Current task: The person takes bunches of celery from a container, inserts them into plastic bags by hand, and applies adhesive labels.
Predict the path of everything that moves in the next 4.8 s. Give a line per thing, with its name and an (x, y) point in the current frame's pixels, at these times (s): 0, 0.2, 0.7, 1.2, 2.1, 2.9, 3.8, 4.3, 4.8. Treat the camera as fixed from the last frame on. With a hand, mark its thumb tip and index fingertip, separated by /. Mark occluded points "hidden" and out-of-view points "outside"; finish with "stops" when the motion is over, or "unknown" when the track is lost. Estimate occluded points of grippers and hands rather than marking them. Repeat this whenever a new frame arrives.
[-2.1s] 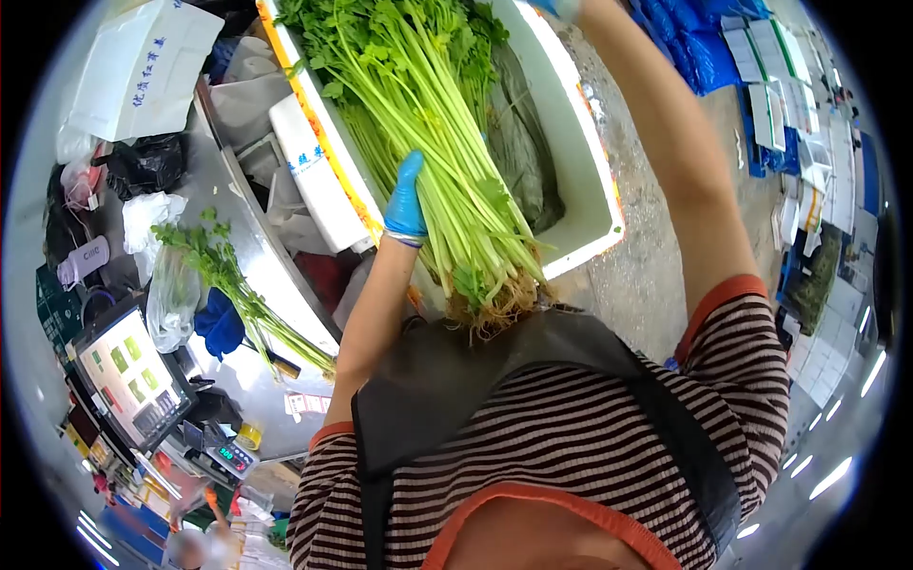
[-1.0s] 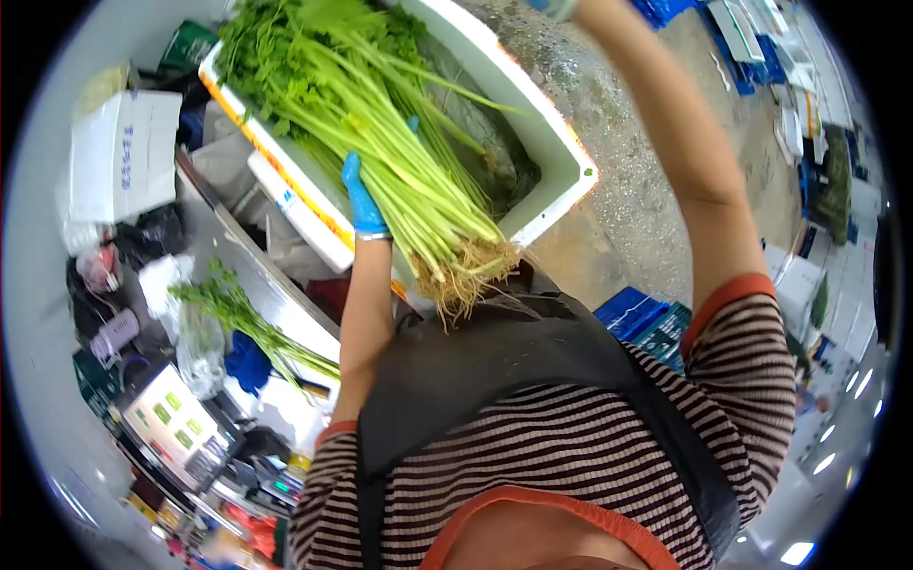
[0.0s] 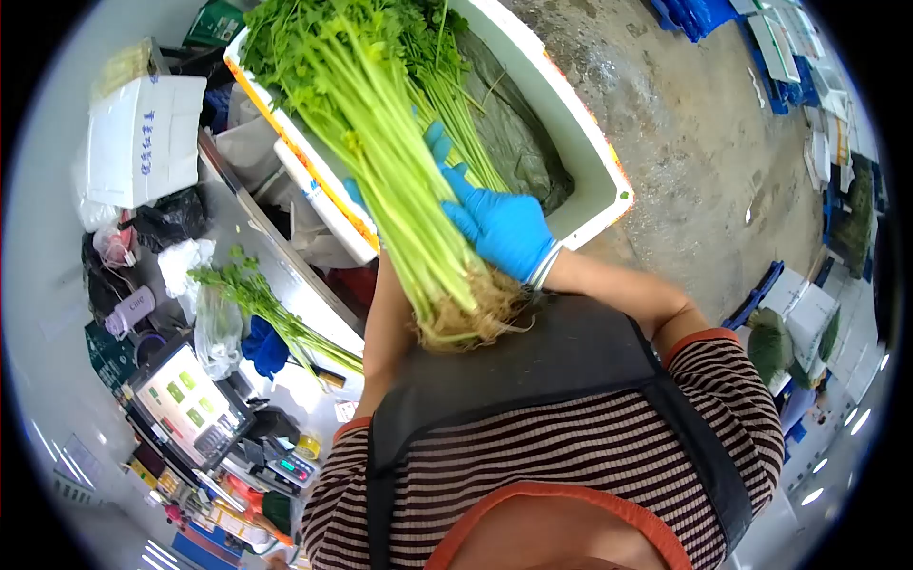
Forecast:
large celery bunch: (385, 164) (370, 162) (271, 165) (238, 262) (459, 510) (457, 537) (417, 551) (445, 535) (466, 489)
clear plastic bag: hidden hidden hidden hidden (443, 532) (442, 500) outside (467, 543) (454, 502)
left hand: (348, 180)/(410, 124) (341, 196)/(394, 140) (332, 228)/(357, 169) (316, 364)/(297, 303) (460, 508)/(441, 515) (453, 520)/(452, 515) outside (450, 561)/(443, 557) (463, 529)/(458, 523)
right hand: (448, 210)/(447, 173) (437, 240)/(452, 221) (498, 153)/(436, 159) (363, 208)/(279, 230) (467, 500)/(393, 478) (454, 541)/(410, 535) (429, 541)/(402, 531) (455, 511)/(437, 515) (476, 468)/(462, 469)

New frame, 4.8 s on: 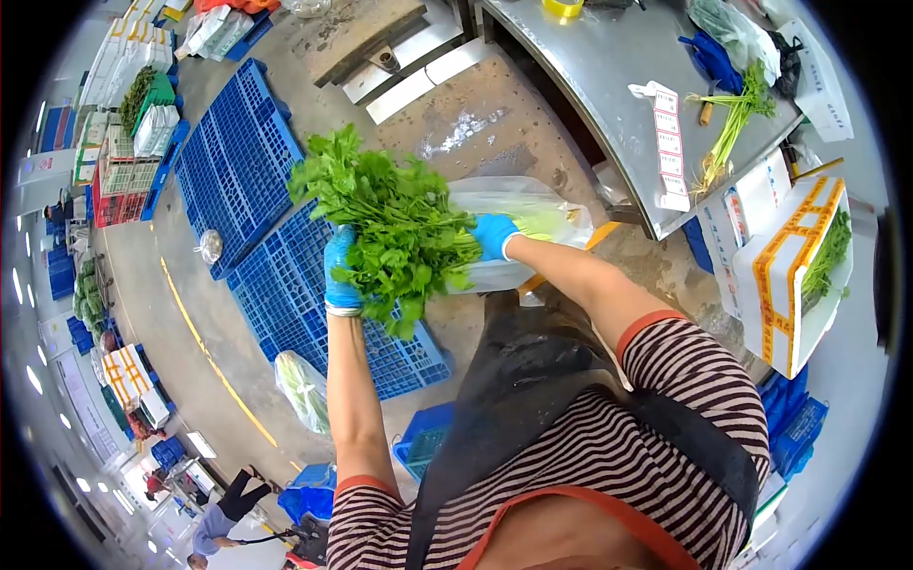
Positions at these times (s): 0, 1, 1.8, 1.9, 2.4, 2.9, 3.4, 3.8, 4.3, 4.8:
large celery bunch: (435, 232) (570, 237) hidden hidden hidden hidden hidden hidden hidden hidden
clear plastic bag: (506, 214) (573, 237) hidden hidden hidden hidden hidden hidden hidden hidden
large celery bunch: hidden hidden (812, 258) (812, 258) (812, 258) (812, 258) (812, 258) (811, 256) (819, 258) (833, 272)
left hand: (345, 226)/(361, 214) (382, 157)/(338, 151) (811, 312)/(814, 302) (815, 315)/(817, 305) (792, 274)/(785, 264) (801, 281)/(794, 265) (799, 278)/(792, 263) (801, 279)/(798, 262) (810, 276)/(802, 269) (836, 286)/(827, 285)
right hand: (483, 254)/(470, 227) (614, 307)/(612, 284) (801, 381)/(806, 390) (802, 361)/(807, 376) (803, 350)/(811, 359) (796, 293)/(778, 303) (806, 292)/(783, 301) (810, 289)/(795, 287) (818, 291)/(803, 288) (845, 305)/(833, 297)

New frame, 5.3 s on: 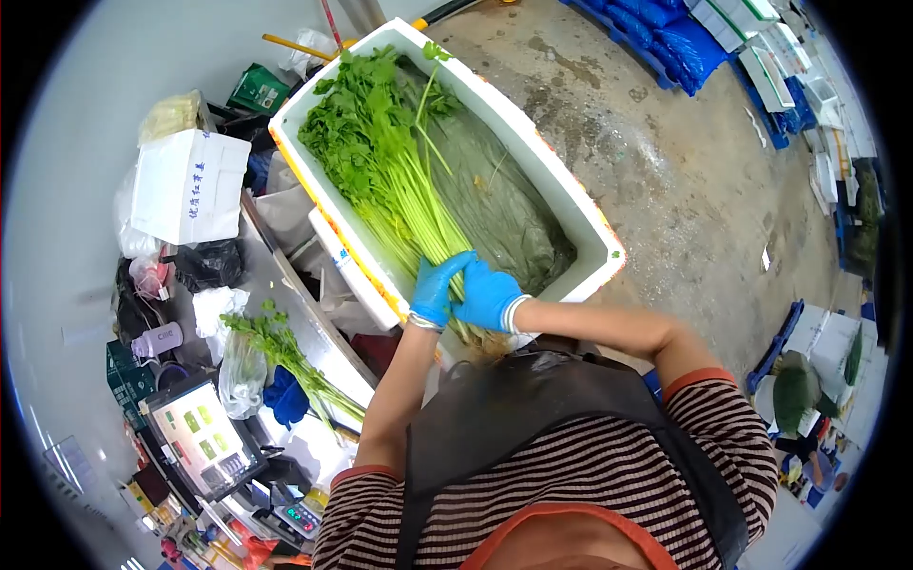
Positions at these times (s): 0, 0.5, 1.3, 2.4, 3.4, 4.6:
large celery bunch: (399, 199) (404, 204) (409, 202) (411, 199) (411, 194) (419, 205)
left hand: (465, 257)/(460, 245) (464, 257)/(454, 247) (469, 256)/(438, 252) (473, 254)/(435, 254) (472, 255)/(438, 254) (439, 232)/(391, 228)
right hand: (453, 309)/(473, 268) (397, 174)/(388, 150) (399, 152)/(400, 132) (409, 149)/(409, 123) (397, 49)/(403, 38) (364, 71)/(367, 62)

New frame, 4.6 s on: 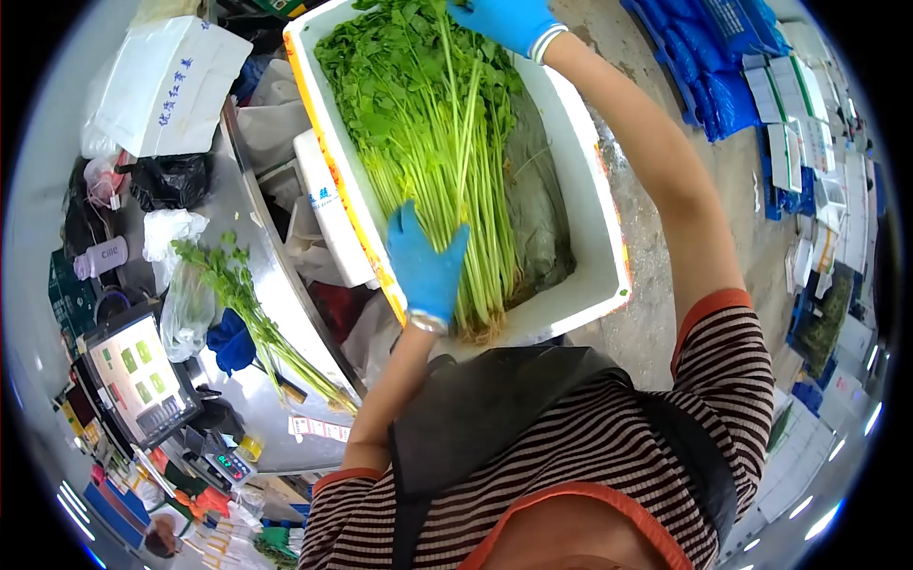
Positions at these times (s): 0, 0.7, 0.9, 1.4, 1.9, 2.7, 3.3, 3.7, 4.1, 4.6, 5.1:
large celery bunch: (435, 171) (435, 171) (435, 171) (435, 171) (423, 186) (456, 178) (444, 162) (443, 150) (447, 125) (459, 157) (418, 174)
single leafy celery stalk: (464, 128) (465, 104) hidden hidden hidden hidden hidden hidden hidden hidden hidden
left hand: (471, 226)/(412, 201) (469, 216)/(473, 205) (454, 248)/(450, 243) (441, 271)/(435, 266) (453, 269)/(442, 261) (505, 235)/(490, 218) (461, 210)/(476, 207) (516, 232)/(513, 209) (554, 278)/(541, 235) (562, 288)/(546, 230) (558, 290)/(536, 219)
right hand: (452, 6)/outside outside (558, 134)/(557, 96) (497, 251)/(525, 230) (479, 252)/(492, 250) (517, 249)/(504, 245) (495, 273)/(522, 229) (470, 239)/(500, 209) (524, 286)/(560, 262) (476, 295)/(505, 249) (513, 279)/(574, 192)

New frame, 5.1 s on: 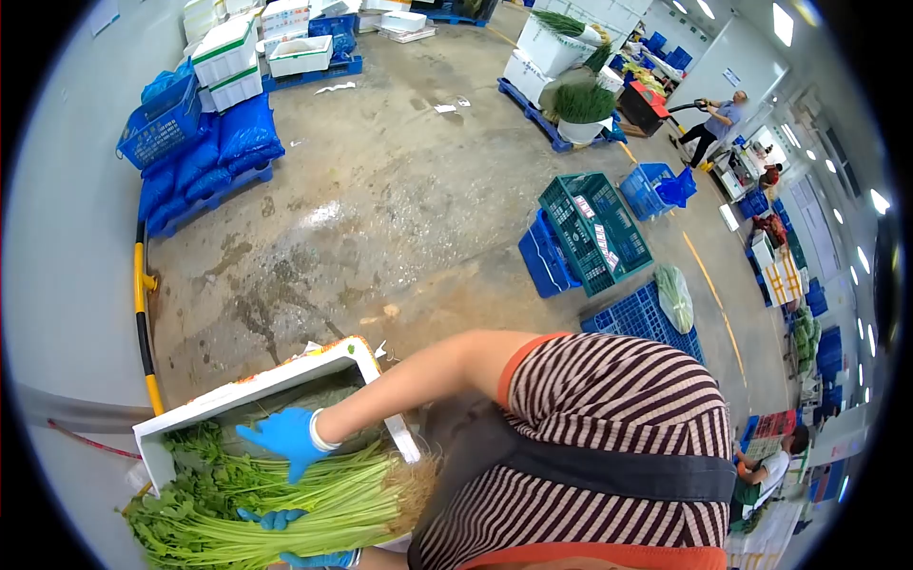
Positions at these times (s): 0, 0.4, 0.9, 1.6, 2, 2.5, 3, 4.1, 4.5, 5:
clear plastic bag: hidden hidden hidden hidden hidden hidden (691, 508) (662, 466) (655, 466) (649, 479)
large celery bunch: (271, 524) outside (267, 500) (295, 470) (262, 501) (254, 514) (388, 474) (708, 526) (707, 468) (665, 463)
left hand: (305, 478)/(279, 464) outside/(231, 531) (272, 499)/(266, 489) (306, 492)/(306, 471) (286, 505)/(278, 475) (338, 521)/(300, 494) (458, 491)/(414, 534) (713, 460)/(708, 463) stops
right hand: (309, 499)/(252, 444) (355, 512)/(302, 477) (283, 460)/(302, 480) (337, 477)/(313, 456) (356, 529)/(285, 491) (403, 508)/(334, 488) (435, 466)/(389, 493) (730, 497)/(723, 510) (695, 465)/(691, 477) (646, 469)/(644, 478)

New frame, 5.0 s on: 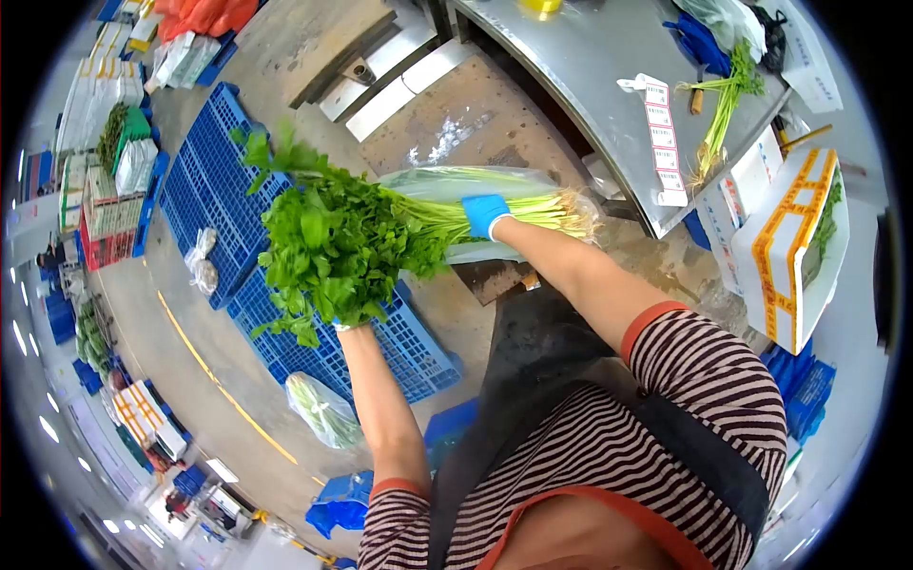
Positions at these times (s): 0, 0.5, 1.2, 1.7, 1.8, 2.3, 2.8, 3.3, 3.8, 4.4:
clear plastic bag: (471, 207) (449, 221) (463, 211) (456, 218) (457, 216) (465, 222) stops
large celery bunch: (407, 228) (443, 223) (462, 221) (428, 217) (430, 211) (451, 213) stops
small celery bunch: hidden hidden hidden hidden hidden hidden hidden hidden (489, 214) (577, 240)
left hand: (338, 254)/(335, 230) (324, 234)/(323, 211) (314, 233)/(304, 209) (306, 213)/(300, 192) (308, 212)/(300, 191) (315, 271)/(285, 261) (362, 235)/(293, 229) (356, 266)/(302, 247) (361, 266)/(307, 245) (342, 261)/(294, 245)
right hand: (473, 224)/(468, 206) (486, 216)/(487, 199) (579, 210)/(578, 208) (418, 235)/(413, 229) (421, 215)/(423, 212) (510, 272)/(492, 249) (522, 232)/(511, 218) (547, 191)/(547, 183) (549, 214)/(546, 210) (696, 236)/(687, 215)

